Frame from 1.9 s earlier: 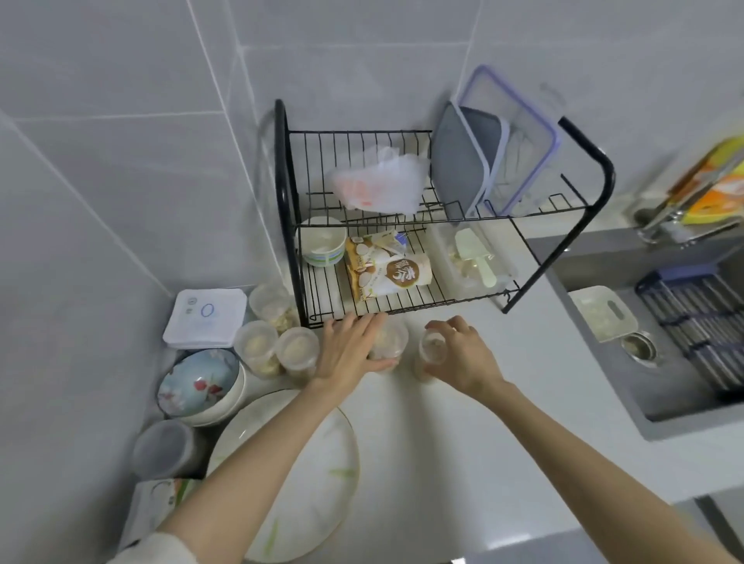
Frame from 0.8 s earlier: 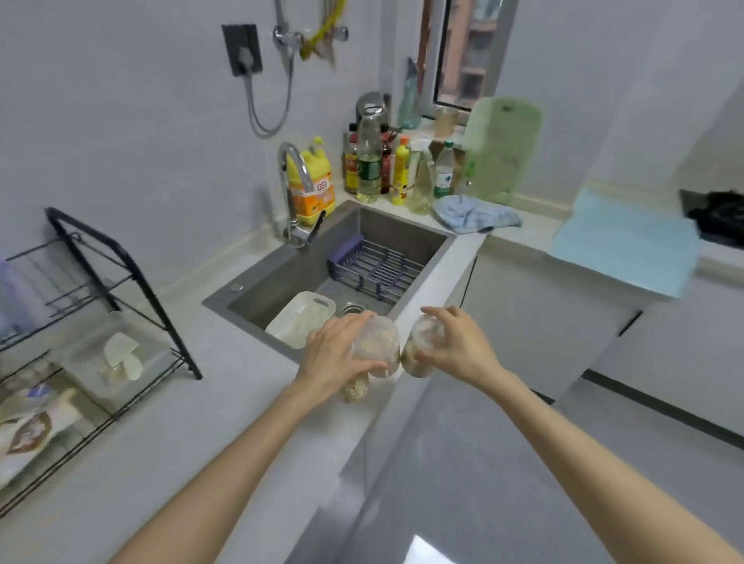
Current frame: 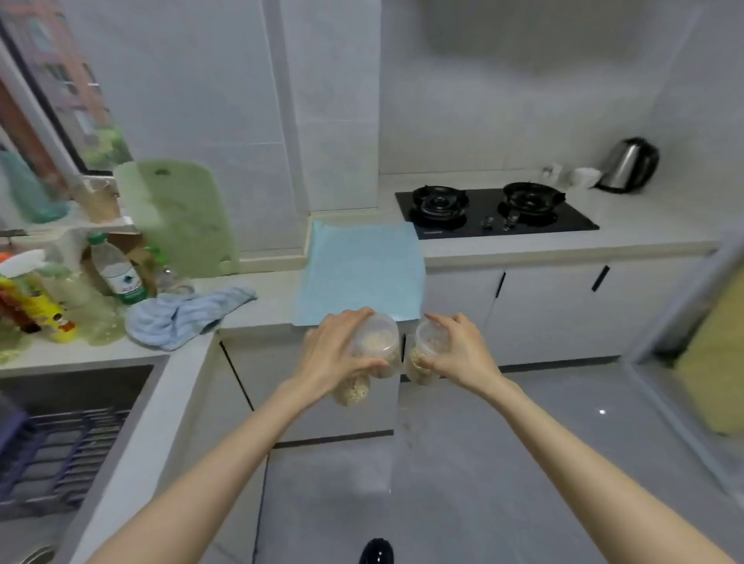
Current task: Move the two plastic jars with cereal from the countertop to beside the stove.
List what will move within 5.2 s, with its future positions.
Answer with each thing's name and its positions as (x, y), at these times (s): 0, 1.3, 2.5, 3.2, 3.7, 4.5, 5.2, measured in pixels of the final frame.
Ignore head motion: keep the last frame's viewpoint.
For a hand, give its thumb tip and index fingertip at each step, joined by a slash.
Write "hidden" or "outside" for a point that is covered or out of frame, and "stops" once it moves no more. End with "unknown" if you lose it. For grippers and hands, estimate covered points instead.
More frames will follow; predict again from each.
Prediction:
clear plastic cereal jar: (350, 388) (578, 214) hidden (591, 200) (572, 185) (566, 174) (565, 174)
clear plastic cereal jar: (375, 344) (602, 193) (611, 190) (611, 188) (594, 179) (581, 176) (581, 176)
clear plastic cereal jar: (427, 351) (630, 214) (627, 196) (625, 198) (624, 200) (624, 200) (599, 186)
left hand: (391, 363)/(373, 313) (613, 198)/(607, 183) (618, 193)/(607, 181) (607, 194)/(591, 183) (587, 181)/(571, 172) (575, 168)/(565, 160) (583, 175)/(576, 169)
right hand: (417, 355)/(425, 310) (629, 204)/(639, 187) (632, 189)/(628, 177) (616, 187)/(605, 176) (597, 179)/(588, 169) (603, 174)/(596, 172) (605, 186)/(592, 181)

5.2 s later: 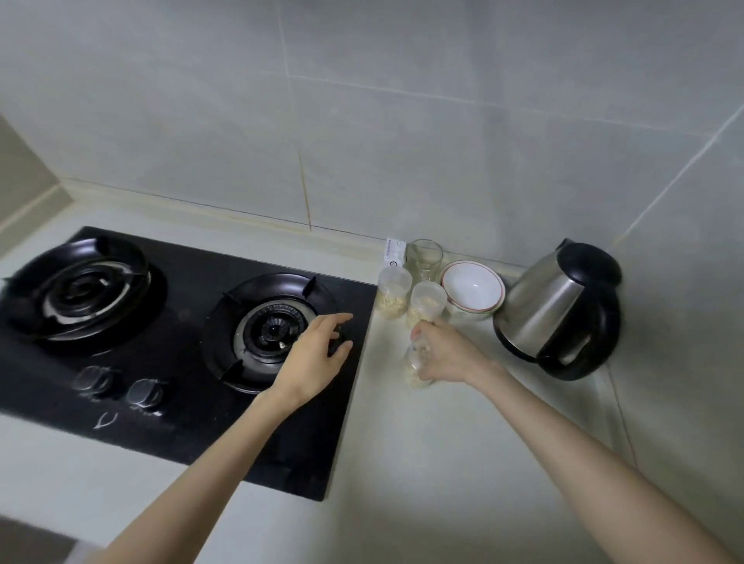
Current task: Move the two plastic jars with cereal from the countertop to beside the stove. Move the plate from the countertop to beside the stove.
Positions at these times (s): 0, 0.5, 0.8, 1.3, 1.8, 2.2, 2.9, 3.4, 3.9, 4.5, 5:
clear plastic cereal jar: (418, 361) (383, 321) (382, 327) (385, 318) stops
left hand: (348, 342)/(349, 313) (284, 346)/(283, 315) (247, 356)/(247, 321) outside unknown
right hand: (423, 373)/(414, 339) (389, 320)/(377, 291) (360, 313)/(353, 288) outside unknown

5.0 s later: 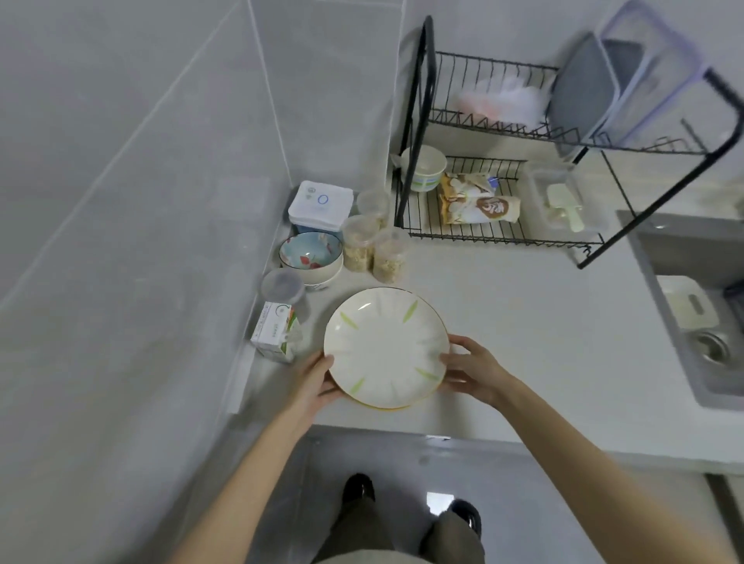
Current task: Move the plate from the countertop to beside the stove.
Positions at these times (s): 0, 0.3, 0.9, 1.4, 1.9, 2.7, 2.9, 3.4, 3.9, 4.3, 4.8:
white plate with green marks and yellow rim: (386, 348) (448, 348) outside outside hidden hidden hidden hidden hidden hidden hidden
left hand: (333, 358)/(338, 350) (392, 337)/(395, 345) outside outside outside unknown
right hand: (440, 363)/(438, 343) (505, 379)/(504, 357) outside outside unknown

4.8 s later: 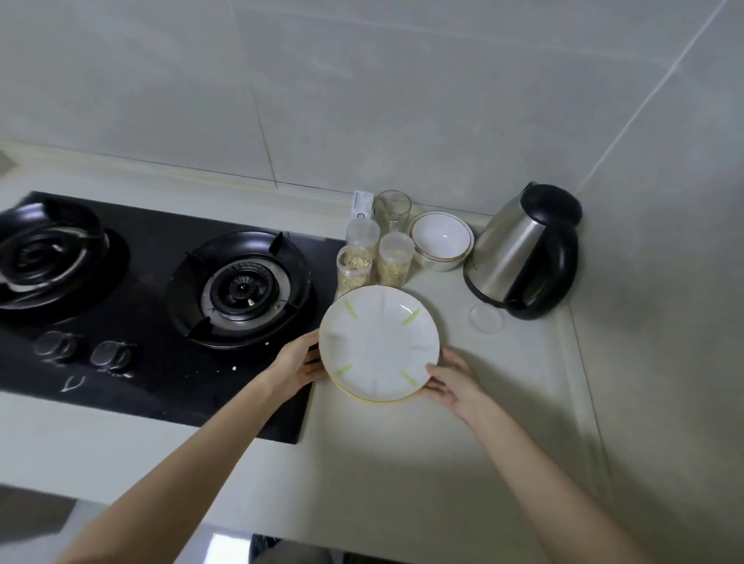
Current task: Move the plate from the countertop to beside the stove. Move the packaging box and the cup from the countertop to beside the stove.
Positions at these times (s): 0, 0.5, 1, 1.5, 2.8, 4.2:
left hand: (327, 335)/(333, 333) (274, 343)/(283, 327) outside unknown
right hand: (425, 372)/(430, 351) (405, 341)/(394, 316) (83, 474)/(43, 481) outside unknown

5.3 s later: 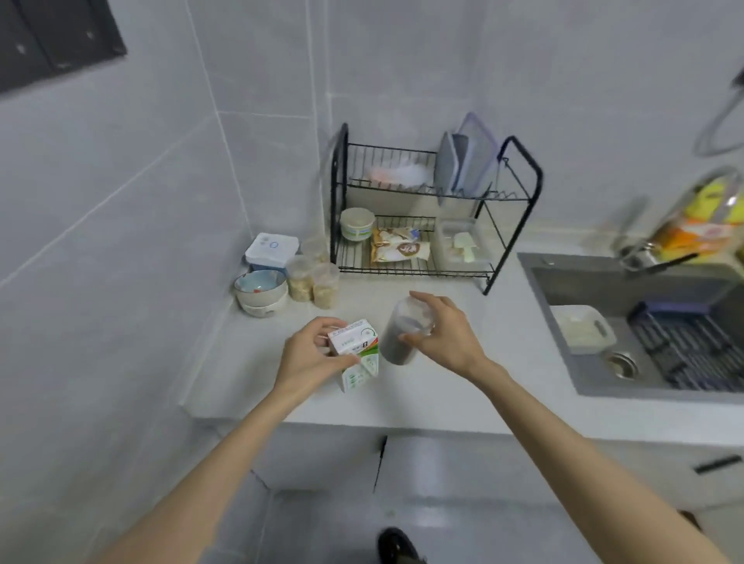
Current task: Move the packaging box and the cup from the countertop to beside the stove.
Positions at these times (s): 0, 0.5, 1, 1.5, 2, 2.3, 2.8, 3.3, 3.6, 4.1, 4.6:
small white and green carton: (356, 352) (701, 430) outside hidden hidden hidden hidden hidden hidden hidden hidden
translucent grey cup: (406, 330) outside outside hidden hidden hidden hidden hidden hidden hidden hidden
left hand: (356, 362)/(346, 329) (682, 436)/(688, 396) outside unknown
right hand: (403, 334)/(411, 293) outside outside unknown

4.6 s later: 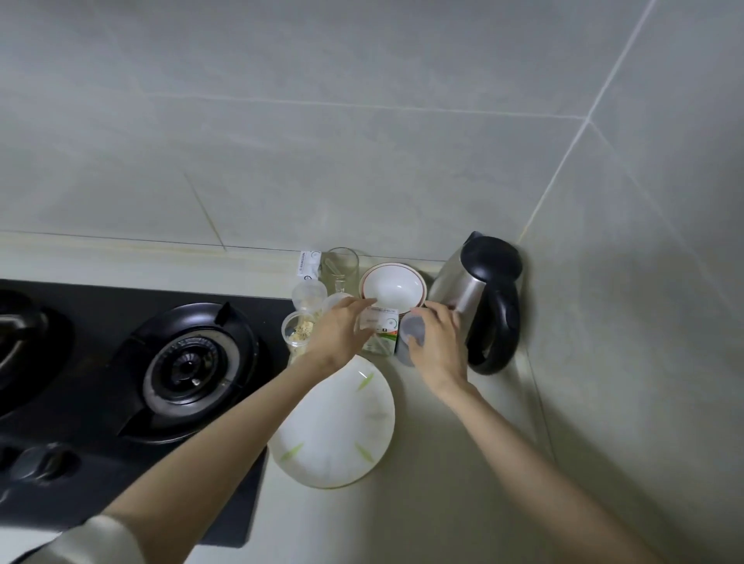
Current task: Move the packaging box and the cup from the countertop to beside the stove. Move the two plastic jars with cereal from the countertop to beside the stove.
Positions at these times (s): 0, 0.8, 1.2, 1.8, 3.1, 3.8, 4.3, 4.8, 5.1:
small white and green carton: (380, 330) (312, 416) hidden hidden hidden hidden hidden hidden hidden
translucent grey cup: (410, 336) (351, 431) hidden hidden hidden hidden hidden hidden hidden
left hand: (372, 329)/(372, 299) outside unknown
right hand: (413, 336)/(412, 311) outside outside unknown

